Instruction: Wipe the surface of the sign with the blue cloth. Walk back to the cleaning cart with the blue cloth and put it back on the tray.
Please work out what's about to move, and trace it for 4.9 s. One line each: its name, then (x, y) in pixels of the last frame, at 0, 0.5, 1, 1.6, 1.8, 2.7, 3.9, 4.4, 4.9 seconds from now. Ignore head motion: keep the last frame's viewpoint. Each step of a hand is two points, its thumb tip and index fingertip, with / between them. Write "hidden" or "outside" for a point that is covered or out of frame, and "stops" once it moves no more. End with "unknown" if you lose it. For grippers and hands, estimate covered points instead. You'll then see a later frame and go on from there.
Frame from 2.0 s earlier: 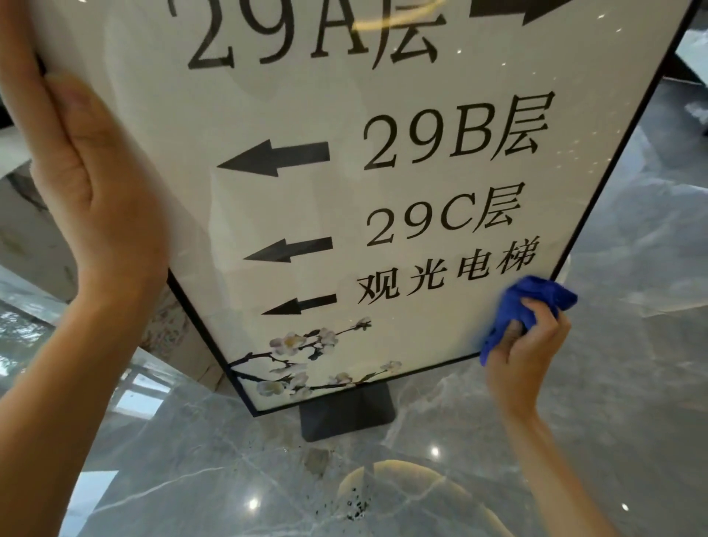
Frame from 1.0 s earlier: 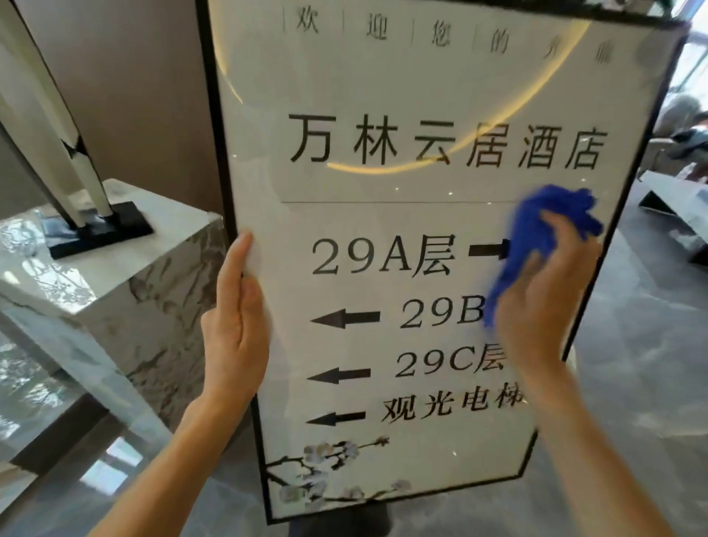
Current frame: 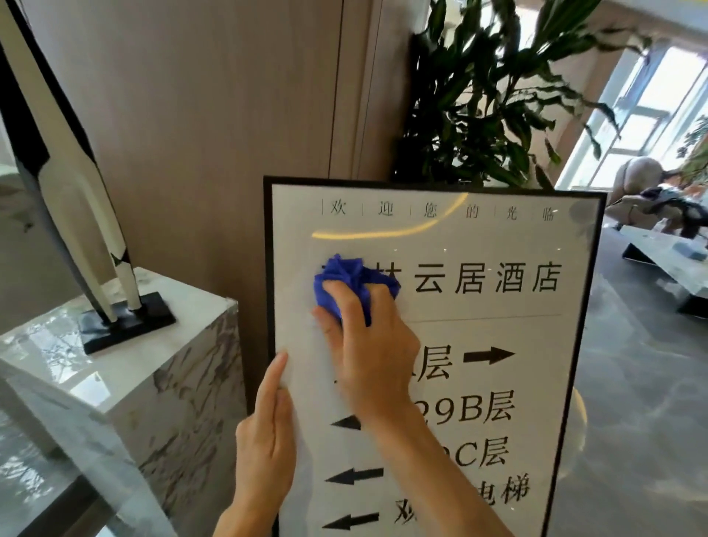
blue cloth: (354, 288) (569, 235) (382, 237) (571, 230) (474, 248) outside outside outside outside
left hand: (279, 395)/(278, 356) (284, 391)/(293, 363) (276, 382)/(281, 351) (270, 385)/(275, 355) (281, 387)/(291, 358) (276, 393)/(274, 355) unknown
right hand: (317, 304)/(335, 281) (574, 218)/(583, 210) (337, 243)/(364, 226) (572, 215)/(580, 207) (467, 247)/(465, 237) outside outside outside/(491, 471) (586, 505)/(574, 462)

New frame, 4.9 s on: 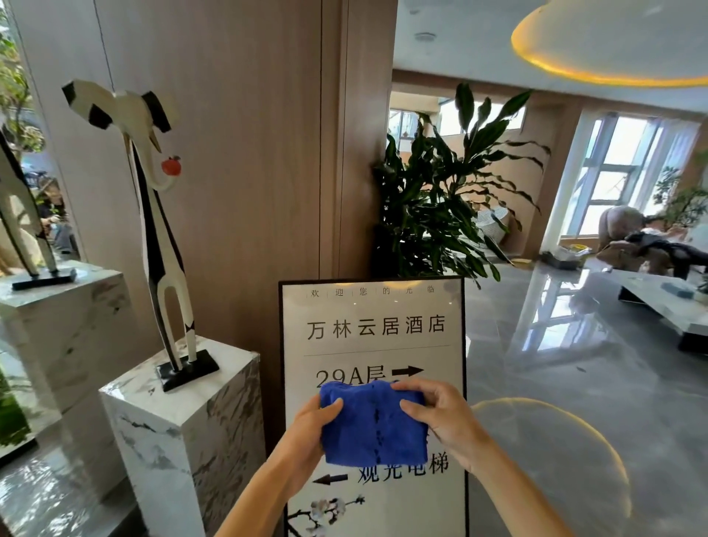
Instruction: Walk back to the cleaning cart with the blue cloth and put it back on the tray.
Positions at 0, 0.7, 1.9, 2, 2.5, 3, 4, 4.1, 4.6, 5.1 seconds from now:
blue cloth: (373, 424) (391, 425) (398, 426) (399, 431) (372, 487) outside hidden hidden hidden hidden
left hand: (343, 402)/(350, 394) (351, 411)/(355, 394) (344, 410)/(353, 407) (345, 413)/(355, 410) (321, 462)/(333, 457) outside outside unknown
right hand: (399, 408)/(390, 389) (421, 408)/(419, 402) (428, 405)/(439, 418) (429, 410)/(435, 422) (408, 477)/(411, 485) outside unknown

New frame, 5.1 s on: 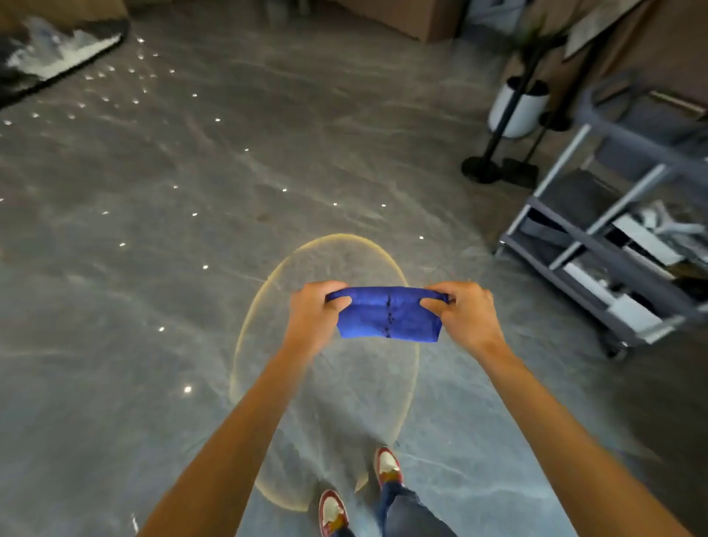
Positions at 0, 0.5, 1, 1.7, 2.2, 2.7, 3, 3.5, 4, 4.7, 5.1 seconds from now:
blue cloth: (389, 313) (538, 320) (689, 326) outside outside outside outside outside outside outside outside
left hand: (341, 303)/(349, 295) (492, 288)/(504, 283) (638, 285)/(653, 282) (691, 223)/outside outside outside outside outside outside outside outside
right hand: (426, 302)/(421, 297) (587, 324)/(582, 320) outside outside outside outside outside outside outside outside outside

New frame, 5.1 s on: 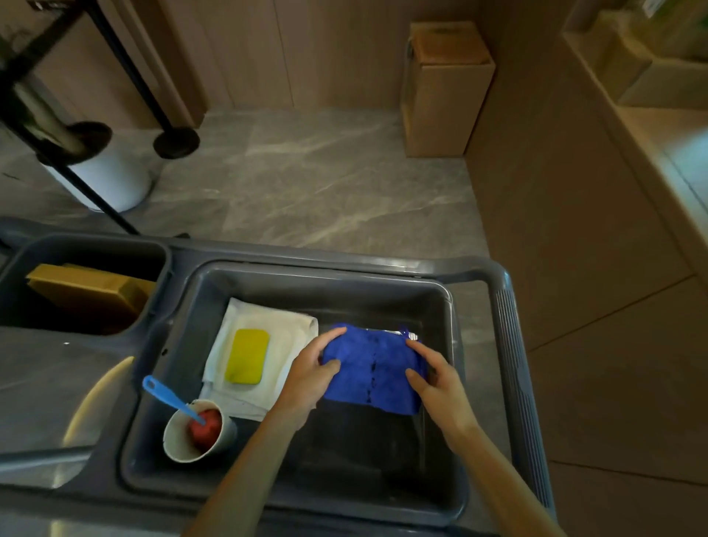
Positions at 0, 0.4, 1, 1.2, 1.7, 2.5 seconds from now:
blue cloth: (374, 370) (365, 354) stops
left hand: (338, 357)/(344, 328) (333, 348)/(337, 321) (338, 360)/(340, 326) (354, 348)/(342, 337) (343, 344)/(343, 330) (346, 356)/(348, 333)
right hand: (408, 373)/(409, 341) (395, 358)/(394, 328) (386, 356)/(386, 337) (380, 343)/(389, 348) (384, 358)/(387, 340) (374, 349)/(378, 332)

